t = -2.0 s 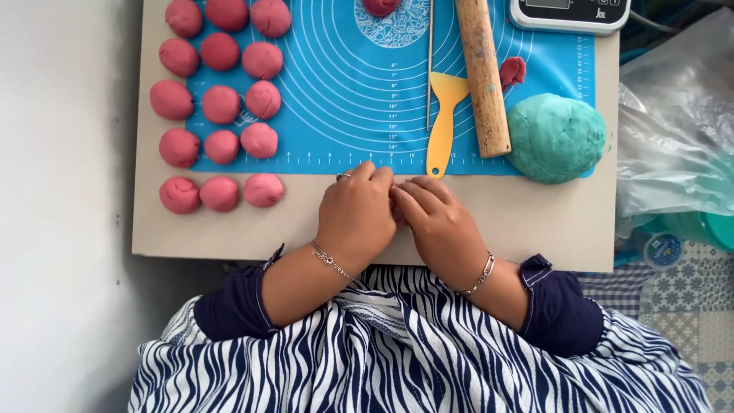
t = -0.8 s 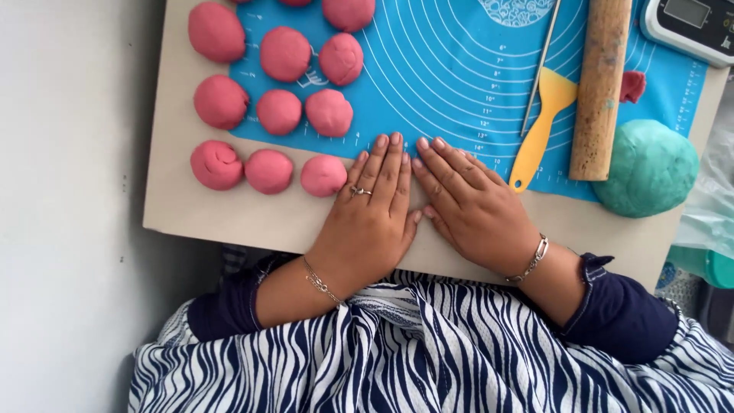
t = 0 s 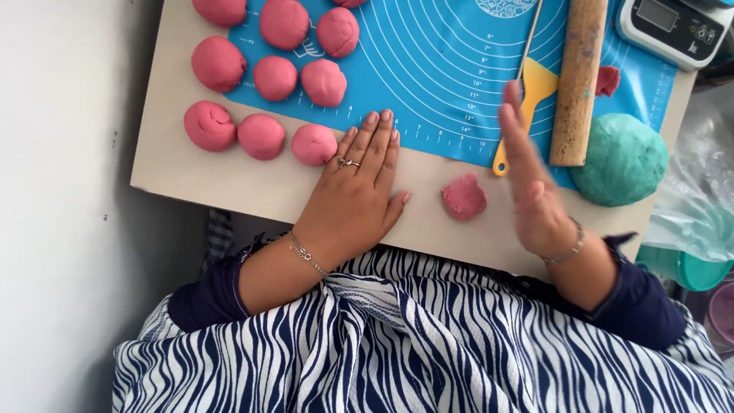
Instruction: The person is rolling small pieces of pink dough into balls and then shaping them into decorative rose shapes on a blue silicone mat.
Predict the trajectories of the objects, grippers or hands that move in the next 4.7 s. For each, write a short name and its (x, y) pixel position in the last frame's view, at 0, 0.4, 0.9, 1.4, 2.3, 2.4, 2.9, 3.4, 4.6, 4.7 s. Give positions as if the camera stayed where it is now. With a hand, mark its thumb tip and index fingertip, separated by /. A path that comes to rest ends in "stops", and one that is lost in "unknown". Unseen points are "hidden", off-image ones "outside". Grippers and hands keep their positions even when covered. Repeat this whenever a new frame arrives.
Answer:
small pink dough ball: (463, 197) (455, 179) (445, 154) (433, 126) (455, 117) (453, 116) (446, 113) hidden (463, 94) (469, 105)
right hand: (536, 187)/(501, 102) (420, 196)/(407, 166) (428, 134)/(416, 149) (439, 142)/(420, 78) (461, 124)/(440, 92) (442, 152)/(435, 106) (446, 118)/(434, 80) (418, 112)/(400, 74) (454, 103)/(452, 45) (454, 131)/(450, 76)

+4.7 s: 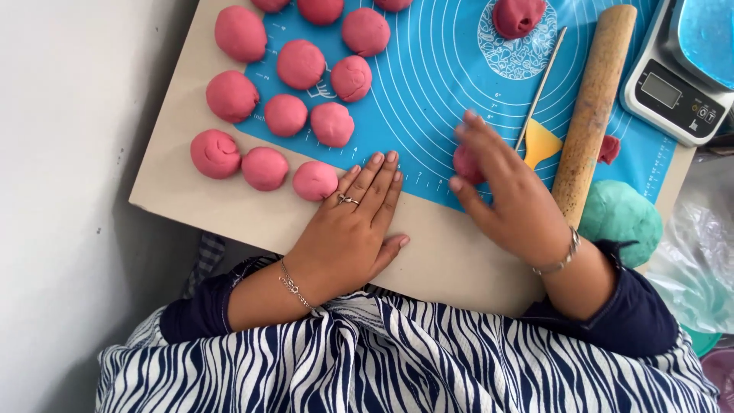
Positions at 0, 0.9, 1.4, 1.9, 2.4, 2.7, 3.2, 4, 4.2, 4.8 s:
small pink dough ball: (468, 164) (524, 179) (561, 165) (481, 135) (516, 155) (524, 161) (492, 158) (517, 163) (527, 150) (524, 166)
left hand: (409, 237)/(405, 173) (514, 243)/(490, 216) (520, 151)/(520, 118) (493, 123)/(503, 119) (519, 123)/(541, 138) (530, 160)/(557, 134) (502, 126)/(517, 145) (531, 141)/(540, 162) (537, 140)/(557, 121) (534, 137)/(526, 165)
right hand: (452, 182)/(453, 130) (492, 164)/(501, 191) (603, 164)/(554, 154) (533, 200)/(512, 112) (547, 153)/(527, 106) (534, 152)/(540, 114) (470, 203)/(512, 119) (484, 181)/(518, 127) (500, 174)/(534, 114) (494, 190)/(546, 111)

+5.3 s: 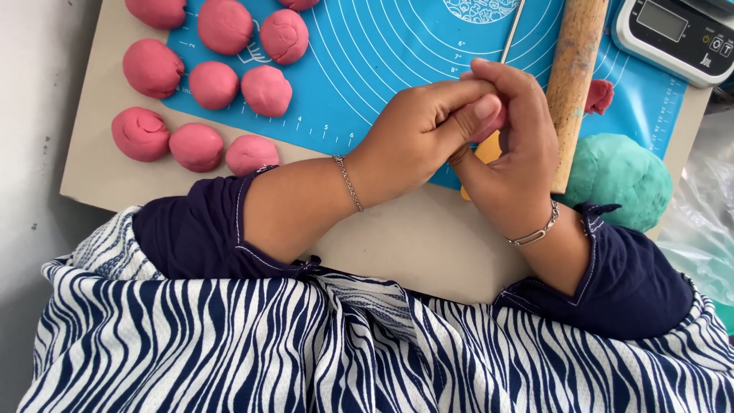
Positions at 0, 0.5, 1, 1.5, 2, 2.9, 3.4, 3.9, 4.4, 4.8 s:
small pink dough ball: (493, 118) (448, 114) (455, 112) (485, 111) (506, 124) (487, 140) (505, 153) (504, 149) (518, 132) (450, 63)
left hand: (494, 105)/(480, 136) (464, 61)/(436, 128) (469, 59)/(455, 126) (463, 66)/(519, 55) (451, 83)/(470, 69) (443, 88)/(465, 85) (445, 93)/(468, 93) (448, 96)/(468, 95) (468, 79)/(501, 100) (454, 61)/(478, 33)
right hand: (457, 120)/(480, 70) (445, 160)/(485, 64) (543, 105)/(506, 56) (445, 130)/(520, 33) (463, 115)/(492, 78) (436, 145)/(487, 104) (449, 134)/(475, 146) (439, 151)/(464, 136) (495, 141)/(506, 114) (515, 156)/(479, 41)

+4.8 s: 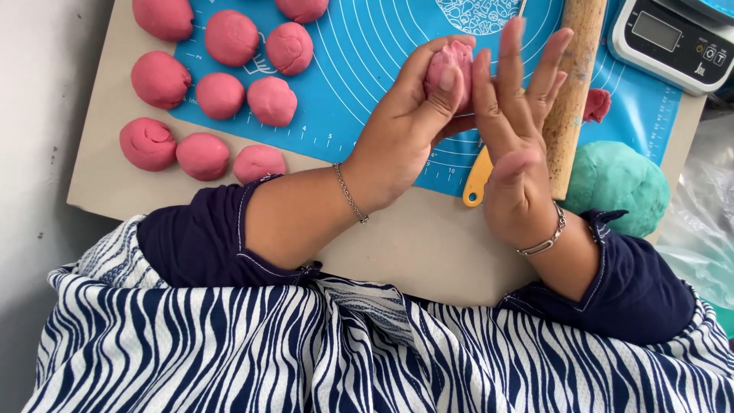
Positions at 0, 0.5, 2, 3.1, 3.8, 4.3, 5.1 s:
small pink dough ball: (450, 76) (431, 91) (476, 123) (499, 130) (466, 121) (485, 126) (437, 79)
left hand: (453, 74)/(475, 46) (449, 67)/(460, 71) (509, 118)/(497, 125) (501, 159)/(540, 86) (479, 97)/(481, 77) (485, 107)/(497, 47) (473, 65)/(473, 63)
right hand: (515, 167)/(477, 54) (498, 119)/(475, 79) (535, 136)/(482, 55) (543, 110)/(472, 83) (443, 147)/(488, 82) (493, 122)/(487, 109) (421, 152)/(484, 62)

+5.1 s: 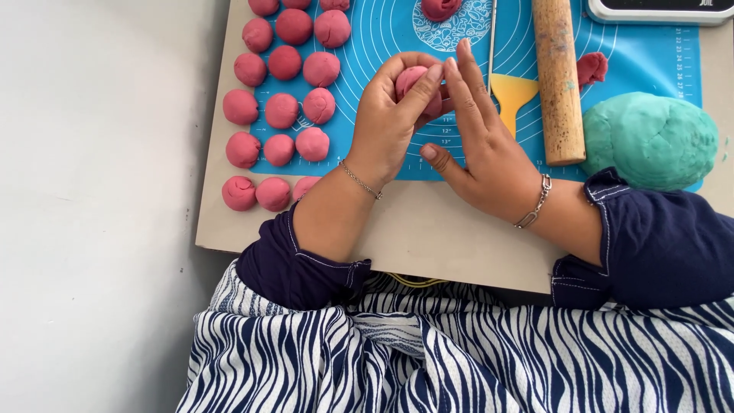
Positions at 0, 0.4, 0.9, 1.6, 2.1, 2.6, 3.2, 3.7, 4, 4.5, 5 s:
small pink dough ball: (417, 89) (413, 112) (455, 124) (468, 128) (472, 150) (447, 95) (415, 104) (431, 108) (440, 110) (460, 115) (452, 106)
left hand: (439, 70)/(443, 69) (398, 50)/(410, 120) (433, 83)/(483, 79) (425, 75)/(425, 62) (424, 77)/(425, 65) (445, 86)/(462, 62) (444, 72)/(445, 98) (411, 55)/(411, 128) (422, 67)/(457, 88) (457, 96)/(462, 129) (446, 90)/(467, 88)
right hand: (422, 147)/(447, 65) (420, 146)/(437, 74) (423, 140)/(434, 83) (439, 125)/(442, 115) (431, 140)/(485, 157) (450, 116)/(443, 63) (419, 144)/(439, 67) (409, 177)/(435, 74) (429, 136)/(447, 64) (455, 125)/(454, 59) (456, 102)/(439, 74)

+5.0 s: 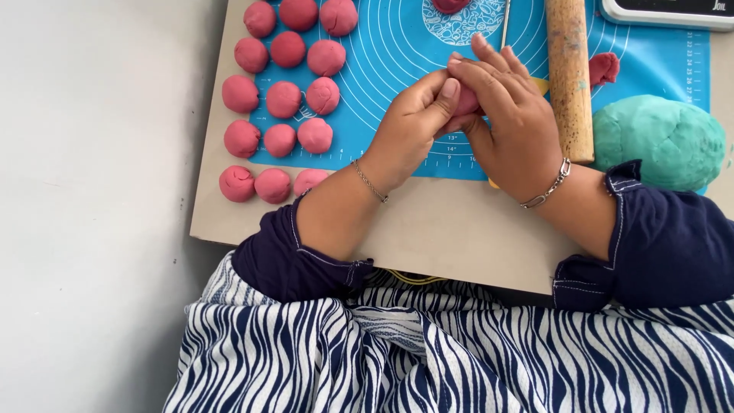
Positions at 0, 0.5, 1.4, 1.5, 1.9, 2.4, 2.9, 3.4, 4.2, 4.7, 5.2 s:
small pink dough ball: (463, 101) (454, 111) hidden hidden hidden hidden (426, 150) (420, 150) (412, 150) (421, 137) (415, 142)
left hand: (457, 83)/(478, 83) (447, 78)/(461, 95) (418, 228)/(399, 169) (419, 232)/(398, 170) (416, 243)/(404, 175) stops
right hand: (467, 97)/(451, 67) (437, 123)/(448, 58) (406, 154)/(399, 114) (395, 142)/(392, 106) (424, 176)/(404, 137) (395, 147)/(378, 106) (426, 135)/(402, 110) (418, 176)/(397, 146) (423, 168)/(404, 143) (450, 142)/(421, 123) (407, 158)/(389, 123)

